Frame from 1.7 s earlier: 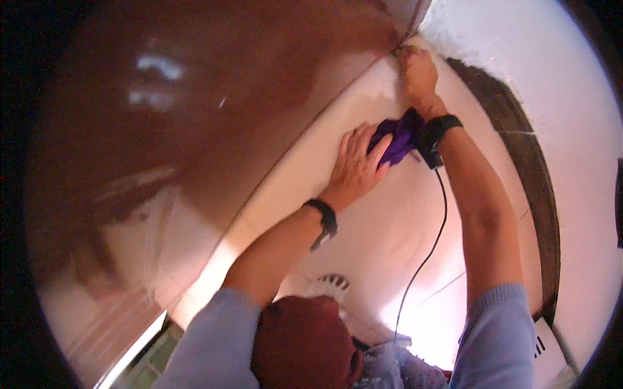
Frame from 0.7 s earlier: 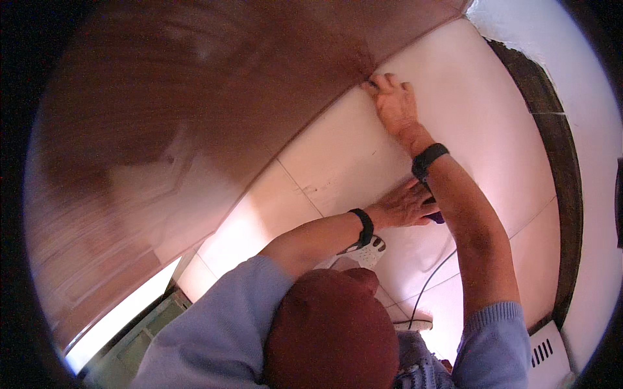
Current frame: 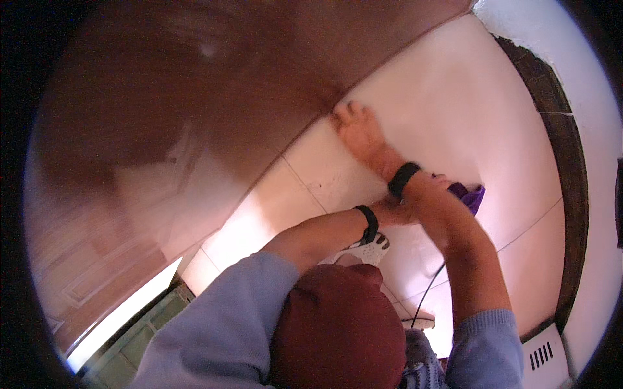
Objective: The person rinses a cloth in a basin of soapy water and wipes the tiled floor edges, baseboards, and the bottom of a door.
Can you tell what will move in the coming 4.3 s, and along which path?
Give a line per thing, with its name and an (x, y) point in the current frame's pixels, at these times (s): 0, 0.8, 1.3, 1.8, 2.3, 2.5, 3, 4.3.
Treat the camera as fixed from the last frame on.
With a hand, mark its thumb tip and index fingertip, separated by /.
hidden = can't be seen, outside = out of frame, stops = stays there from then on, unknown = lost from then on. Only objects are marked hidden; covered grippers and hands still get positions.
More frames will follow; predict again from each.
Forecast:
purple cloth: (467, 197) (479, 190) (476, 191) (459, 198) (461, 187) (453, 121) (435, 116) (463, 174)
small gray scouring pad: (334, 114) (375, 107) (465, 130) (530, 158) (532, 168) (405, 192) (454, 182) (526, 206)
left hand: (441, 211)/(455, 197) (433, 216)/(446, 194) (437, 217)/(447, 199) (424, 216)/(451, 197) (440, 187)/(452, 168) (441, 127)/(433, 105) (435, 119)/(424, 96) (455, 162)/(455, 148)
right hand: (342, 125)/(339, 115) (378, 126)/(366, 118) (390, 154)/(382, 152) (513, 163)/(517, 151) (517, 182)/(524, 168) (414, 216)/(411, 200) (450, 207)/(453, 189) (514, 216)/(522, 205)

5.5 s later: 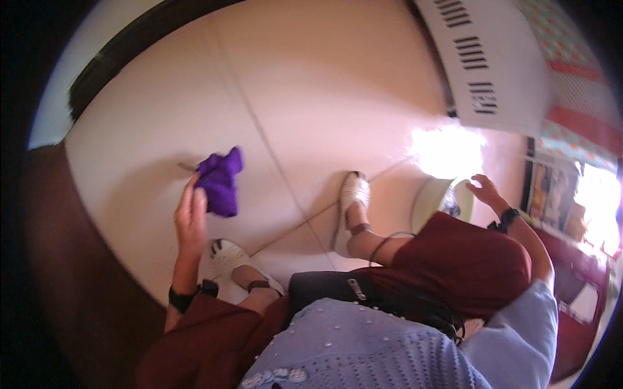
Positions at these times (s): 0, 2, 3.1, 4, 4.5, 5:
purple cloth: (220, 181) (300, 64) (426, 64) (229, 23) (262, 36) outside
left hand: (201, 186)/(200, 168) (150, 212)/(150, 198) (169, 229)/(171, 220) (175, 196)/(177, 187) (182, 140)/(176, 115) (182, 140)/(176, 120)
right hand: (468, 181)/(472, 173) (297, 63)/(304, 51) (420, 67)/(426, 67) (219, 30)/(226, 15) (266, 31)/(268, 26) outside

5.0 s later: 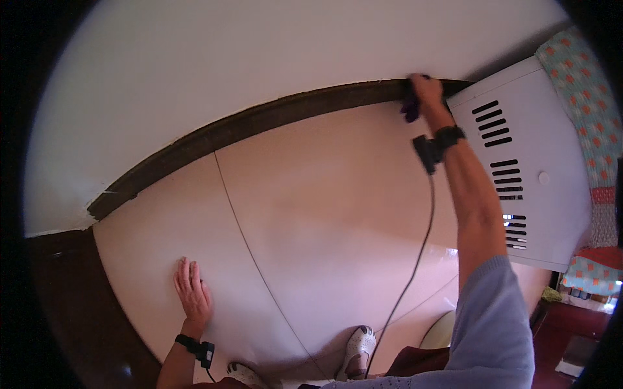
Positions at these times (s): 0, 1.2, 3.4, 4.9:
purple cloth: (412, 99) (428, 94) (300, 172) (427, 125)
right hand: (409, 74)/(410, 80) (435, 74)/(441, 75) (359, 164)/(351, 154) (432, 118)/(432, 117)

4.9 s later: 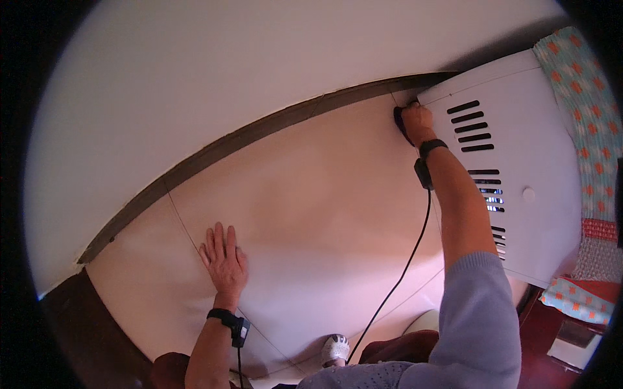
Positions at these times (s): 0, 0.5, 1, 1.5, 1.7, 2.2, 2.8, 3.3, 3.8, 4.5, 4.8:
purple cloth: (402, 122) (398, 115) (420, 138) (427, 148) (396, 184) (377, 201) (390, 300) (396, 267) (369, 209) (205, 197) (159, 230)
left hand: (232, 247)/(226, 227) (233, 248)/(227, 227) (234, 245)/(228, 224) (239, 243)/(233, 222) (232, 244)/(226, 223) (228, 241)/(222, 222) (231, 226)/(225, 207) (162, 297)/(161, 274) unknown
right hand: (408, 114)/(408, 113) (422, 107)/(420, 101) (450, 140)/(450, 131) (449, 143)/(450, 135) (397, 195)/(393, 189) (363, 190)/(365, 179) (384, 288)/(399, 279) (388, 260)/(411, 245) (351, 211)/(360, 190) (167, 192)/(181, 171) (136, 235)/(133, 215)

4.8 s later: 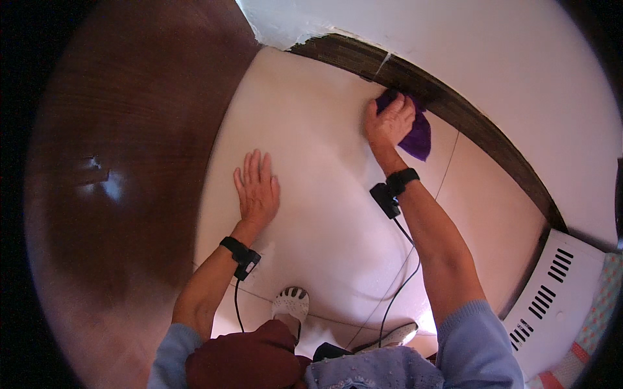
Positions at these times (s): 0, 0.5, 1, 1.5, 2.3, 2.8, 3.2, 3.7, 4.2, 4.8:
purple cloth: (407, 124) (365, 105) (316, 82) (296, 80) (267, 130) (273, 145) (323, 95) (363, 95) (385, 37) (265, 136)
left hand: (271, 175)/(266, 153) (268, 178)/(260, 156) (280, 183)/(274, 159) (285, 180)/(279, 156) (234, 207)/(230, 196) (234, 165)/(228, 159) (250, 142)/(245, 136) (245, 150)/(240, 138) (241, 139)/(240, 129) (227, 141)/(225, 135)
right hand: (373, 99)/(403, 90) (325, 94)/(352, 75) (279, 86)/(292, 60) (260, 89)/(275, 62) (239, 158)/(239, 125) (269, 168)/(254, 162) (308, 82)/(304, 61) (360, 78)/(356, 75) (369, 34)/(378, 18) (264, 141)/(244, 145)

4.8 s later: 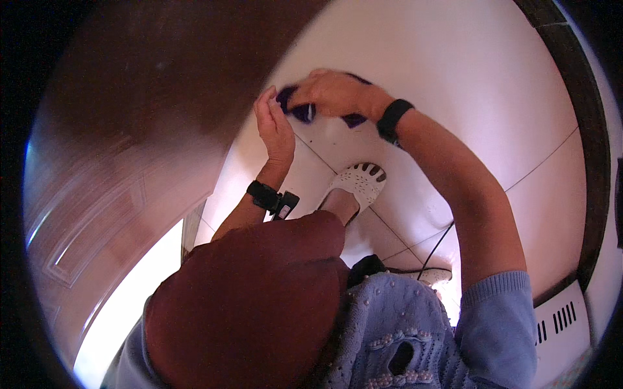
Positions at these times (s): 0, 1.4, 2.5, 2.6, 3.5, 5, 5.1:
purple cloth: (319, 100) (412, 163) (435, 182) (409, 206) (482, 237) (421, 351) (419, 345)
left hand: (272, 98)/(273, 86) (305, 87)/(314, 75) (337, 91)/(347, 81) (342, 94)/(355, 81) (429, 120)/(442, 116) unknown
right hand: (316, 105)/(292, 103) (422, 173)/(421, 156) (442, 197)/(438, 186) (409, 226)/(400, 213) (496, 242)/(501, 234) (426, 353)/(427, 348) (423, 346)/(428, 340)

